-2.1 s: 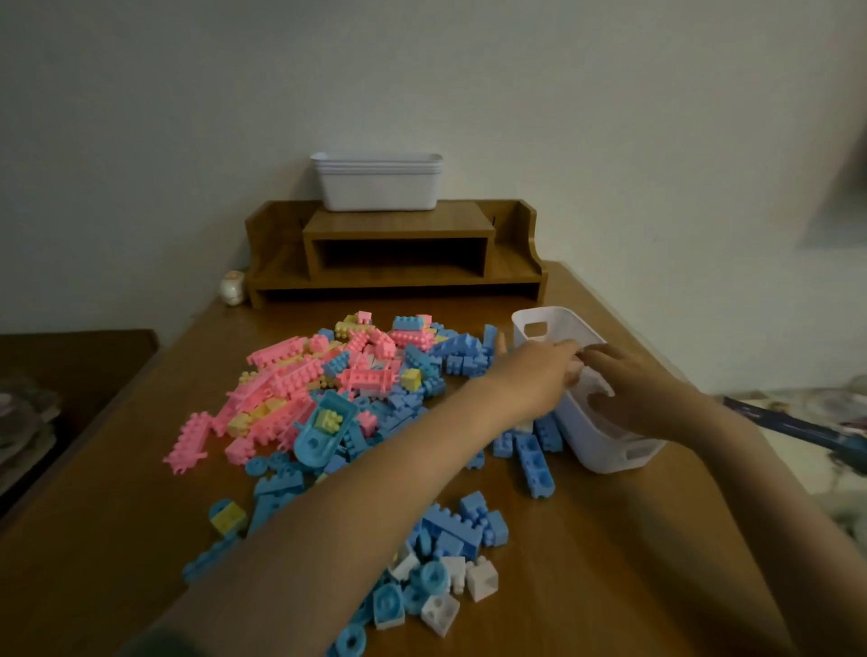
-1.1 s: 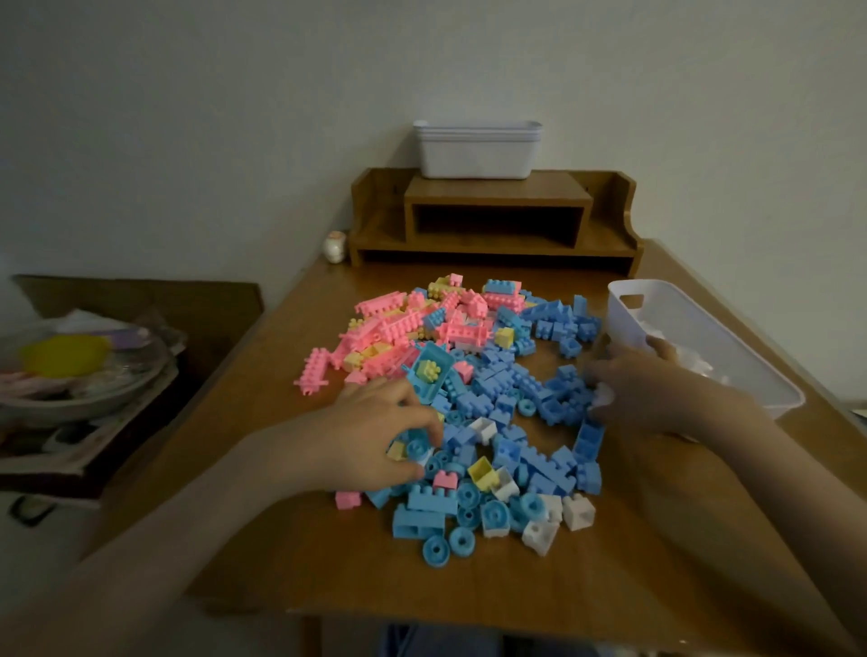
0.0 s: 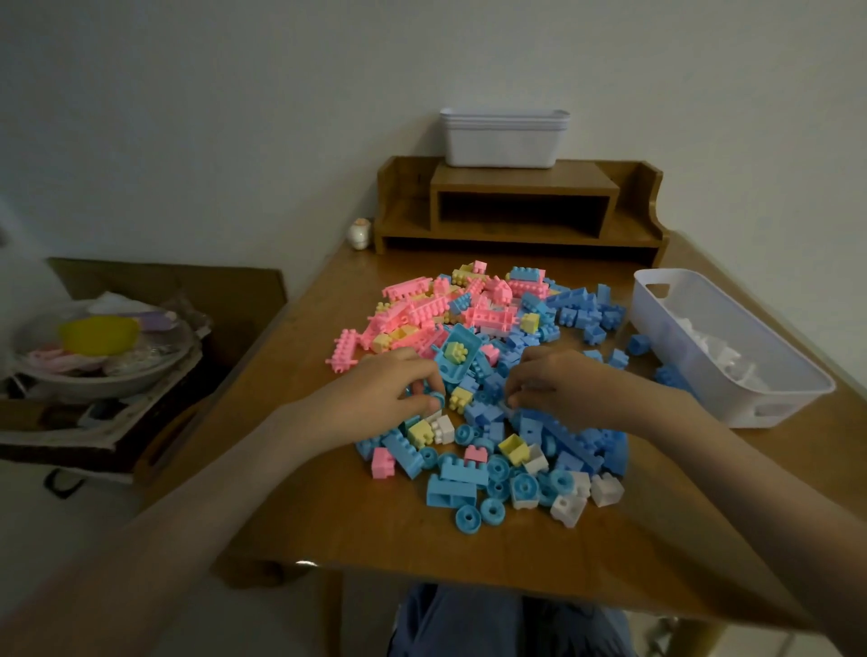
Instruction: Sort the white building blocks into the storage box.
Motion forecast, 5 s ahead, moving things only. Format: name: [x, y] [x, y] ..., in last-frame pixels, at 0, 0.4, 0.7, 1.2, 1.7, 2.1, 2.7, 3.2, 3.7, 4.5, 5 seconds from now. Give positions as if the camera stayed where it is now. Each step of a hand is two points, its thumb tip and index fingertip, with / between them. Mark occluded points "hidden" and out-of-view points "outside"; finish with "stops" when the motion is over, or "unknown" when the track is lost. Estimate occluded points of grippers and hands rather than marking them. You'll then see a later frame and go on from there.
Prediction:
handful of white building blocks: hidden hidden [515, 385] [512, 371] [470, 366] [494, 367] [495, 355] [558, 353] [573, 337] [677, 299] hidden
left hand: [444, 399]/[446, 397] [402, 406]/[426, 386] [451, 426]/[459, 396] [450, 404]/[458, 384] [446, 414]/[450, 391] [468, 421]/[456, 403] [494, 357]/[497, 346] [565, 320]/[552, 301] [561, 344]/[550, 309] [576, 400]/[561, 380] [555, 350]/[543, 345]
right hand: [504, 399]/[500, 397] [503, 379]/[518, 393] [510, 363]/[523, 379] [491, 370]/[513, 375] [446, 363]/[449, 377] [471, 343]/[463, 352] [483, 311]/[447, 331] [547, 295]/[519, 311] [582, 299]/[550, 312] [648, 297]/[671, 288] [569, 323]/[563, 310]

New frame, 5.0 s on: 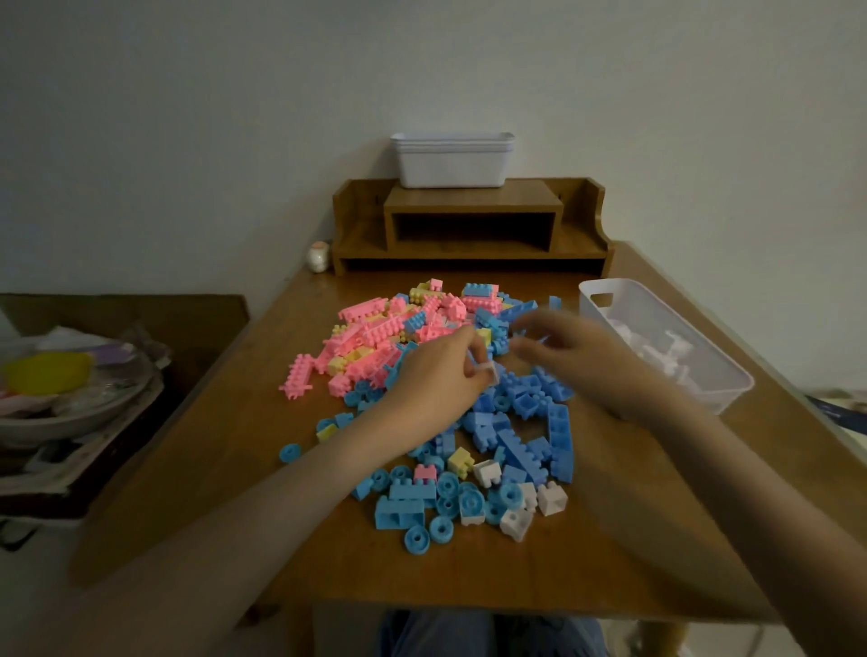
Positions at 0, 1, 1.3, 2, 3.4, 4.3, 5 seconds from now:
left hand: [497, 364]/[486, 360] [437, 344]/[440, 321] [415, 344]/[406, 353] [423, 366]/[410, 356] [405, 341]/[405, 329] [425, 343]/[421, 326] [421, 332]/[408, 326]
right hand: [508, 338]/[505, 325] [477, 315]/[446, 291] [453, 327]/[433, 317] [439, 346]/[435, 346] [448, 336]/[442, 324] [420, 348]/[432, 352] [477, 332]/[473, 311]

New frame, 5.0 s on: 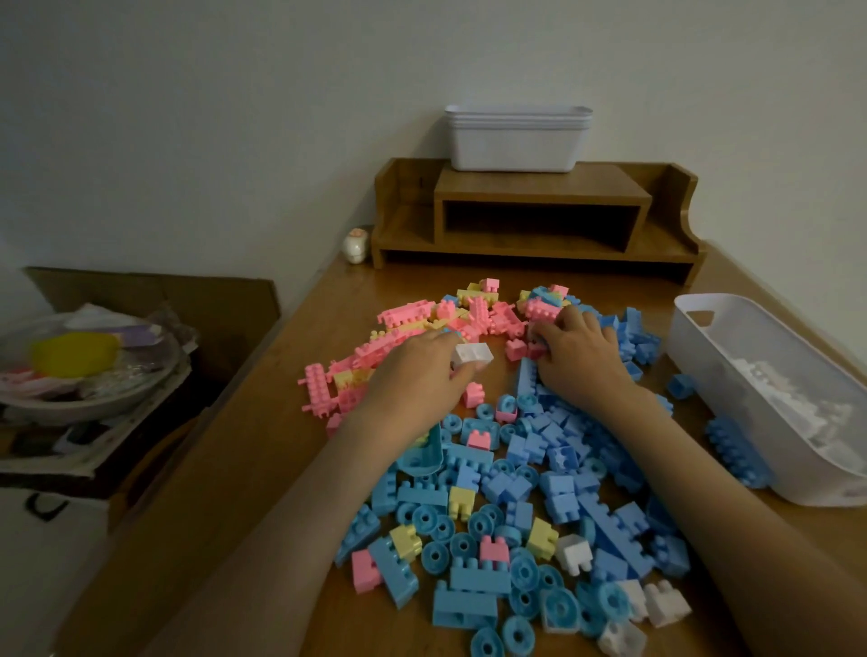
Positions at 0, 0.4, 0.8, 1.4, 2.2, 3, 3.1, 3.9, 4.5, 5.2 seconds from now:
handful of white building blocks: [473, 355] [473, 363] [459, 354] [512, 347] [775, 335] hidden hidden hidden hidden hidden
handful of white building blocks: [641, 611] [641, 611] [641, 611] [641, 611] [641, 611] [641, 611] [641, 611] [586, 515] [556, 464] [562, 461]
left hand: [483, 354]/[465, 342] [490, 360]/[469, 341] [474, 347]/[457, 336] [504, 315]/[513, 333] [776, 322]/[753, 323] [724, 424]/[739, 386] [699, 514]/[690, 428] [549, 493]/[511, 396] [527, 466]/[506, 450] [521, 444]/[527, 414]
right hand: [542, 350]/[537, 322] [505, 343]/[523, 353] [521, 310]/[507, 322] [521, 316]/[497, 332] [816, 328]/[779, 310] [713, 385]/[695, 343] [667, 434]/[646, 366] [529, 478]/[543, 405] [565, 446]/[549, 438] [539, 470]/[543, 440]

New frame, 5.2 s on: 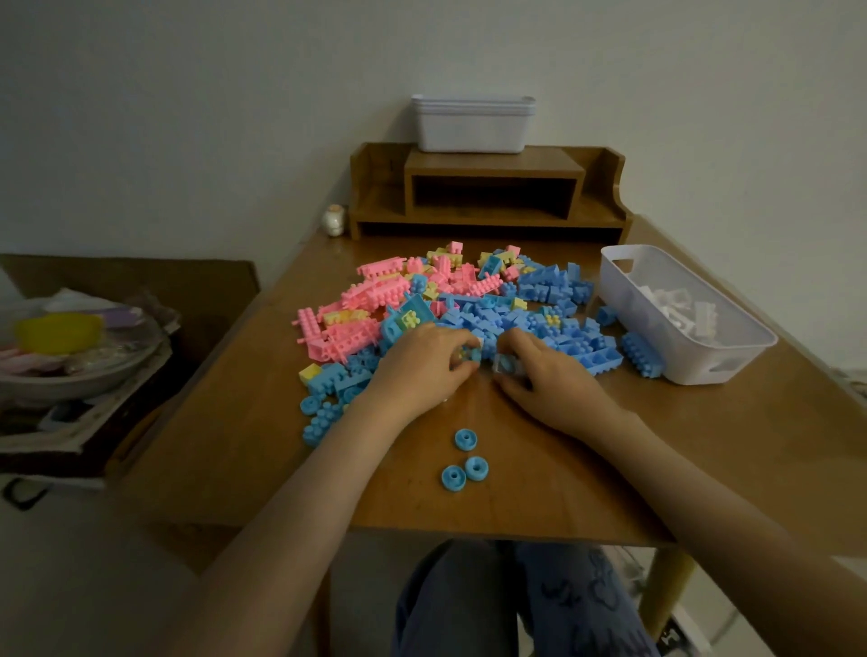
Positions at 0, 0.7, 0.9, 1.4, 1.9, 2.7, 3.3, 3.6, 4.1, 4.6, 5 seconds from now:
handful of white building blocks: [512, 366] [516, 366] [513, 367] [511, 363] [516, 358] [507, 365] [502, 357] [492, 356] [527, 329] [507, 337] [483, 313]
left hand: [479, 350]/[484, 331] [459, 366]/[465, 338] [462, 375]/[469, 359] [464, 373]/[480, 352] [473, 339]/[480, 338] [476, 348]/[476, 342] [477, 357]/[464, 336] [474, 350]/[460, 330] [465, 305]/[473, 303] [484, 303]/[500, 305] [480, 285]/[503, 283]
right hand: [494, 371]/[496, 349] [493, 368]/[499, 341] [482, 373]/[488, 349] [494, 364]/[485, 347] [500, 360]/[487, 302] [499, 369]/[475, 330] [496, 361]/[478, 336] [492, 361]/[471, 340] [511, 299]/[496, 316] [496, 304]/[476, 318] [489, 269]/[457, 284]

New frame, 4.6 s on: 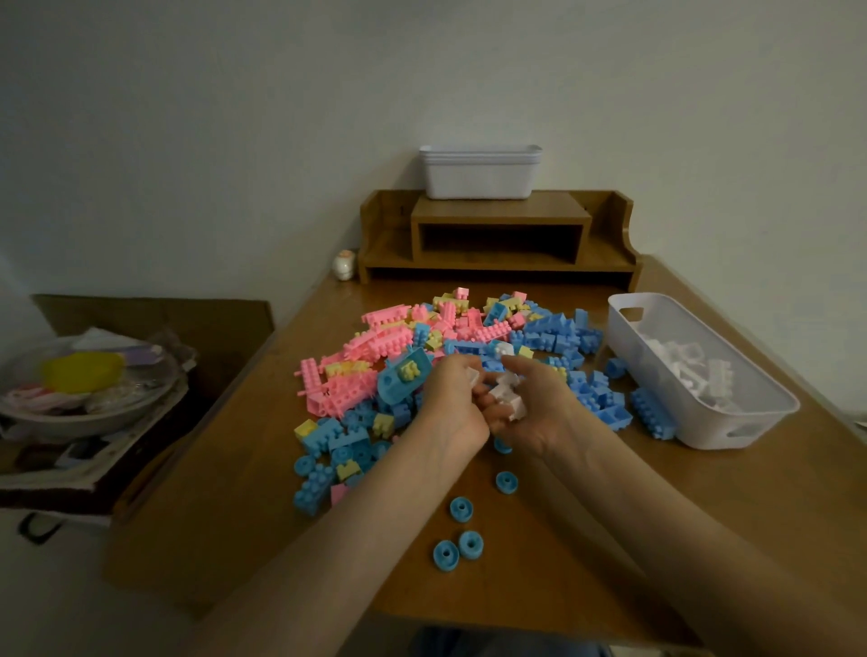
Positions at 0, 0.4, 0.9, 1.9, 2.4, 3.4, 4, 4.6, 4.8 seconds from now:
handful of white building blocks: [507, 394] [481, 371] [471, 366] [558, 349] [572, 354] hidden hidden hidden hidden
left hand: [482, 361]/[497, 365] [477, 343]/[500, 342] [471, 346]/[481, 339] [548, 334]/[536, 314] [575, 329]/[567, 317] [473, 365]/[465, 310] [471, 358]/[441, 316] [709, 392]/[690, 364] [695, 389]/[671, 370]
right hand: [496, 360]/[474, 375] [487, 326]/[455, 341] [513, 351]/[504, 326] [544, 331]/[509, 333] [552, 314]/[538, 330] [622, 339]/[621, 314] [641, 329]/[640, 294] [677, 384]/[648, 343] [657, 374]/[657, 330]

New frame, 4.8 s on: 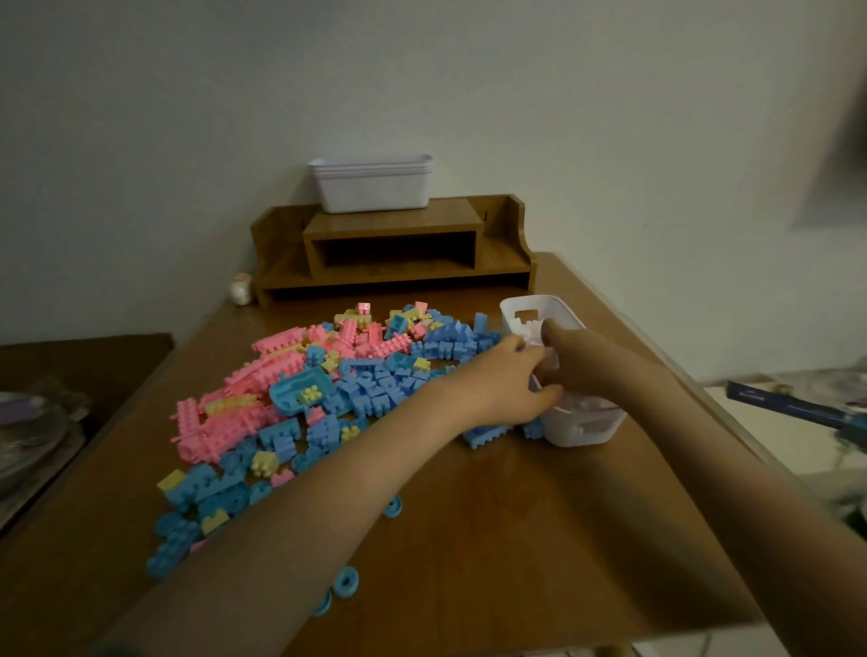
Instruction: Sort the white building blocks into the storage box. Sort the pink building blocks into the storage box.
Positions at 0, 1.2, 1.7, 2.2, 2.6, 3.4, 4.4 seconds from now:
teal toy car base block: [302, 392] [304, 384] [321, 402] [323, 404] [327, 392] [323, 411] hidden
left hand: [562, 385]/[546, 368] [300, 395]/[282, 358] [273, 420]/[239, 341] [261, 439]/[250, 393] [262, 402]/[253, 376] [265, 406]/[282, 397] [348, 190]/[348, 159]
right hand: [540, 371]/[540, 328] [324, 378]/[300, 351] [319, 396]/[322, 374] [291, 402]/[301, 389] [308, 378]/[292, 363] [285, 405]/[302, 394] [352, 191]/[347, 152]

